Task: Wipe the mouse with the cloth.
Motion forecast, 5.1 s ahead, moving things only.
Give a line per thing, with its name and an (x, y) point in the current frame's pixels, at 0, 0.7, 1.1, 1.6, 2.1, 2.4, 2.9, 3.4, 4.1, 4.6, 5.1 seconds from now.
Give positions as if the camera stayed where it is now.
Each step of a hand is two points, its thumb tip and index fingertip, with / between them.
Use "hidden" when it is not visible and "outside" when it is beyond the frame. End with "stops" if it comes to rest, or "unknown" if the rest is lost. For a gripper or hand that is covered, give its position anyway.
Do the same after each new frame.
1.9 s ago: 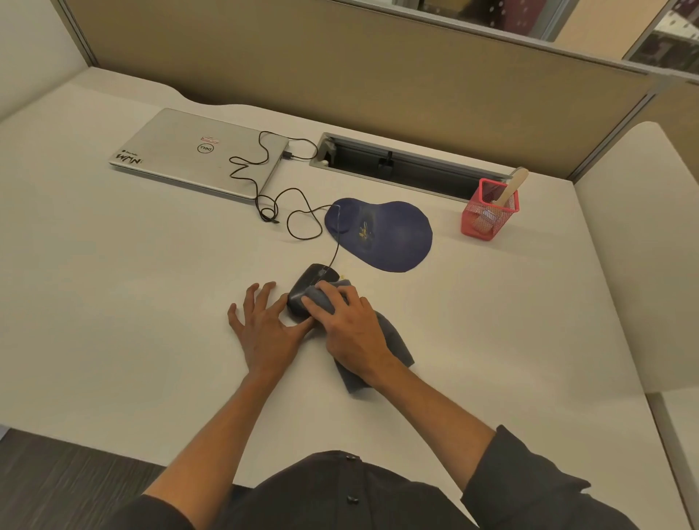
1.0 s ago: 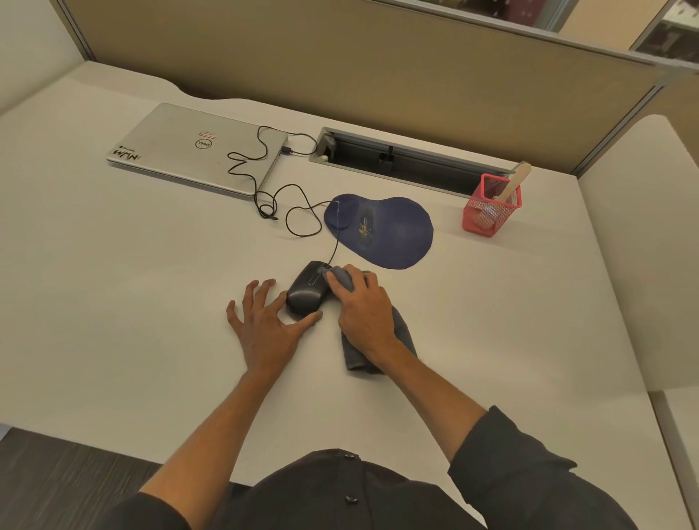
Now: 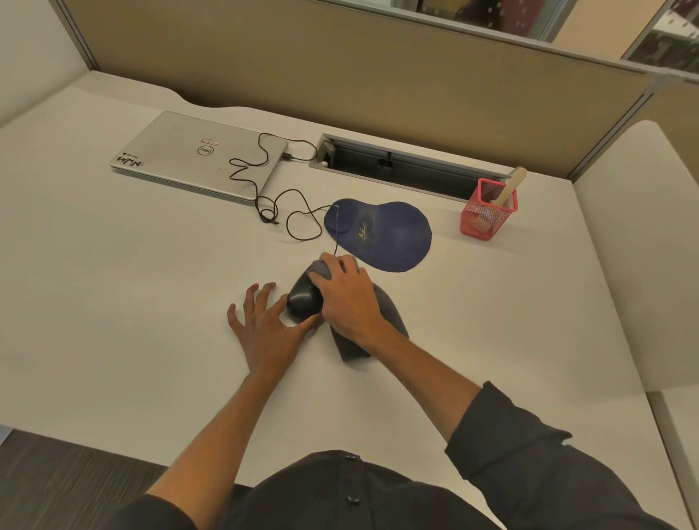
dark grey cloth: (362, 313) (361, 294) (375, 295) (376, 293) (374, 298) (371, 304) (375, 315) (371, 305) (376, 311) (372, 301) (375, 315)
right hand: (321, 298)/(311, 271) (326, 276)/(313, 255) (338, 276)/(326, 254) (337, 275)/(325, 257) (341, 278)/(329, 260) (339, 284)/(326, 262) (342, 294)/(332, 267) (341, 286)/(322, 262) (344, 289)/(328, 264) (336, 282)/(322, 259) (339, 293)/(323, 262)

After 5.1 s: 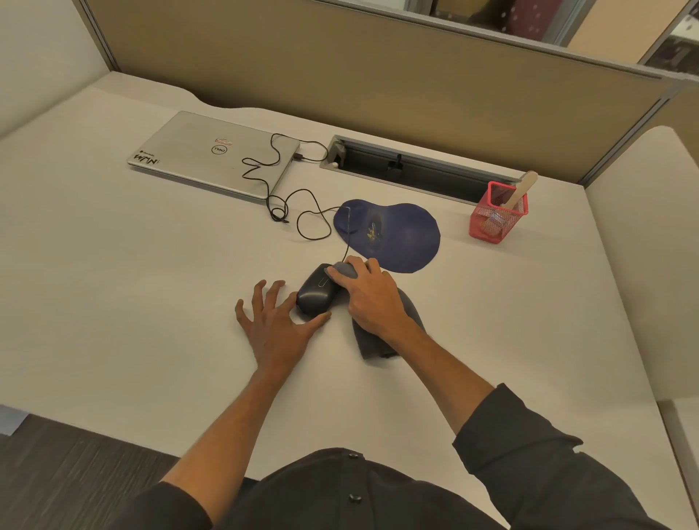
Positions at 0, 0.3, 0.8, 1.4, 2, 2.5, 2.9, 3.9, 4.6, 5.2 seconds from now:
dark grey cloth: (382, 315) (385, 317) (382, 306) (384, 320) (378, 310) (384, 319) (397, 321) (382, 318) (383, 323) (375, 321)
right hand: (347, 292)/(332, 261) (351, 295)/(335, 263) (348, 286)/(329, 259) (352, 295)/(334, 266) (345, 289)/(324, 262) (354, 297)/(336, 267) (372, 289)/(357, 263) (348, 290)/(336, 266) (346, 297)/(332, 270) (340, 289)/(322, 273)

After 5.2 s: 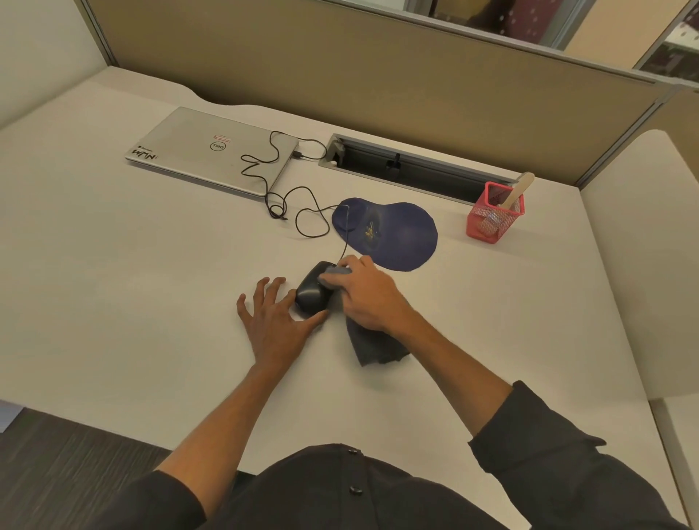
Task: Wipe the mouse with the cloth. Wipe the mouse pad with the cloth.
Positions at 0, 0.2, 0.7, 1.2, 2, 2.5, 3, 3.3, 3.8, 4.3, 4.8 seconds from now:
dark grey cloth: (372, 318) (364, 318) (358, 308) (367, 342) (375, 309) (379, 299) (371, 289) (366, 296) (406, 307) (450, 302) (422, 258)
left hand: (326, 310)/(298, 299) (326, 310)/(298, 298) (326, 310)/(299, 294) (324, 309)/(300, 296) (327, 310)/(298, 297) (327, 310)/(298, 298) (327, 311)/(299, 297) (326, 310)/(299, 297) (331, 313)/(287, 287) (402, 309)/(382, 284) (397, 251)/(364, 210)
right hand: (338, 286)/(321, 270) (328, 297)/(316, 267) (316, 291)/(306, 267) (337, 324)/(321, 292) (348, 277)/(339, 257) (345, 272)/(337, 254) (338, 265)/(327, 251) (337, 276)/(321, 256) (388, 265)/(391, 239) (431, 257)/(432, 242) (399, 228)/(394, 213)

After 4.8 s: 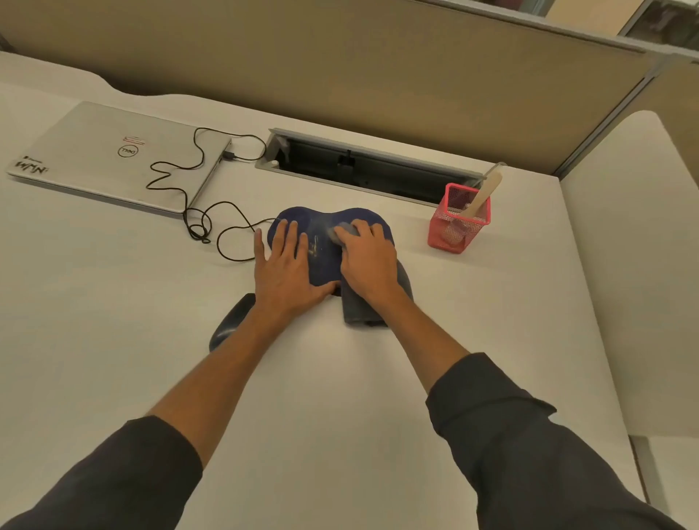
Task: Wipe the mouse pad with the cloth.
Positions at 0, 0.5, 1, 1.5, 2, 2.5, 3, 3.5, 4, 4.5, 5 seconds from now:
dark grey cloth: (374, 279) (360, 260) (360, 286) (359, 281) (358, 256) (351, 243) (361, 285) (354, 257) (357, 287) (353, 283) (359, 263)
left hand: (340, 276)/(301, 226) (333, 280)/(299, 216) (328, 280)/(293, 220) (325, 276)/(297, 220) (310, 273)/(297, 227) (298, 263)/(295, 235) (291, 255)/(291, 239) stops
right hand: (345, 245)/(340, 227) (322, 243)/(319, 219) (312, 268)/(303, 246) (314, 266)/(305, 250) (320, 236)/(321, 215) (320, 219)/(310, 208) (311, 271)/(302, 246) (314, 244)/(313, 221) (310, 273)/(299, 244) (306, 264)/(302, 239) (322, 244)/(321, 217)

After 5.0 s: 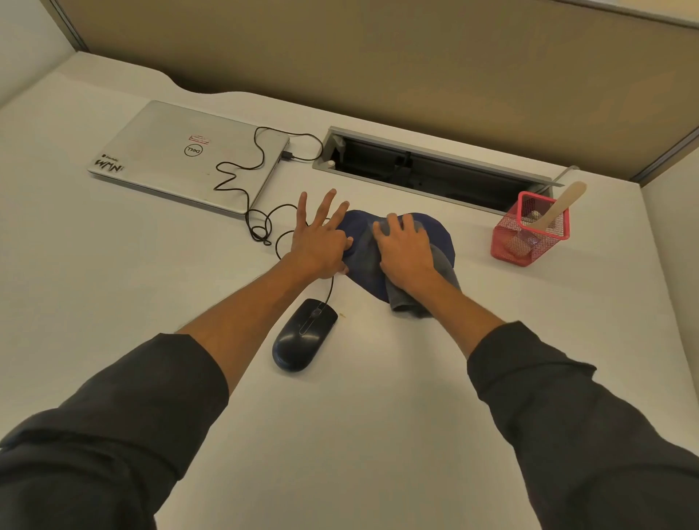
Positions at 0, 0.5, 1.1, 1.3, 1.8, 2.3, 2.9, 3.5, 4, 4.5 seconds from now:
dark grey cloth: (417, 271) (428, 305) (430, 305) (422, 266) (415, 265) (415, 266) (409, 260) (396, 244) (409, 297) (405, 265)
right hand: (380, 250)/(380, 222) (381, 278)/(371, 253) (382, 280)/(370, 253) (382, 243)/(380, 223) (372, 243)/(373, 223) (372, 243)/(371, 222) (374, 237)/(368, 216) (362, 221)/(351, 211) (368, 273)/(362, 250) (370, 247)/(372, 223)

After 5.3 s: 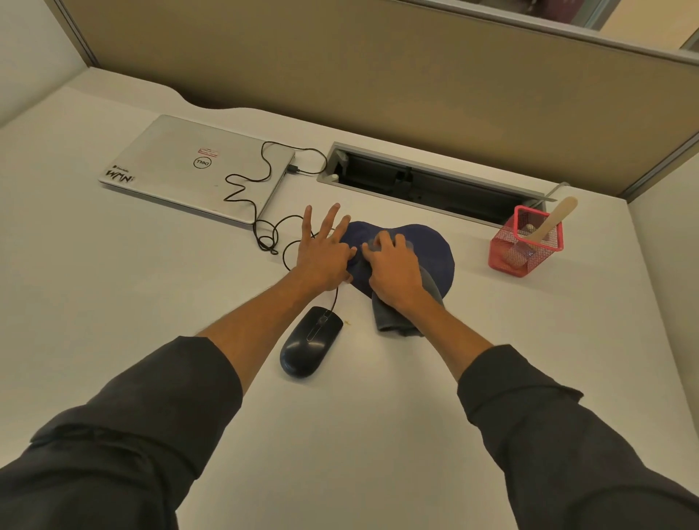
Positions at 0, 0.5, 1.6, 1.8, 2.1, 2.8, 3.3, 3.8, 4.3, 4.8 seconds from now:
dark grey cloth: (404, 290) (400, 275) (400, 328) (420, 323) (418, 273) (424, 271) (433, 281) (425, 322) (400, 254) (408, 292)
left hand: (354, 273)/(347, 253) (352, 271)/(351, 234) (354, 272)/(350, 241) stops
right hand: (368, 267)/(367, 246) (371, 250)/(377, 230) (366, 292)/(358, 269) (381, 286)/(371, 266) (384, 242)/(384, 229) (391, 245)/(394, 227) (402, 252)/(402, 231) (386, 289)/(382, 265) (367, 228)/(358, 218) (370, 269)/(366, 247)

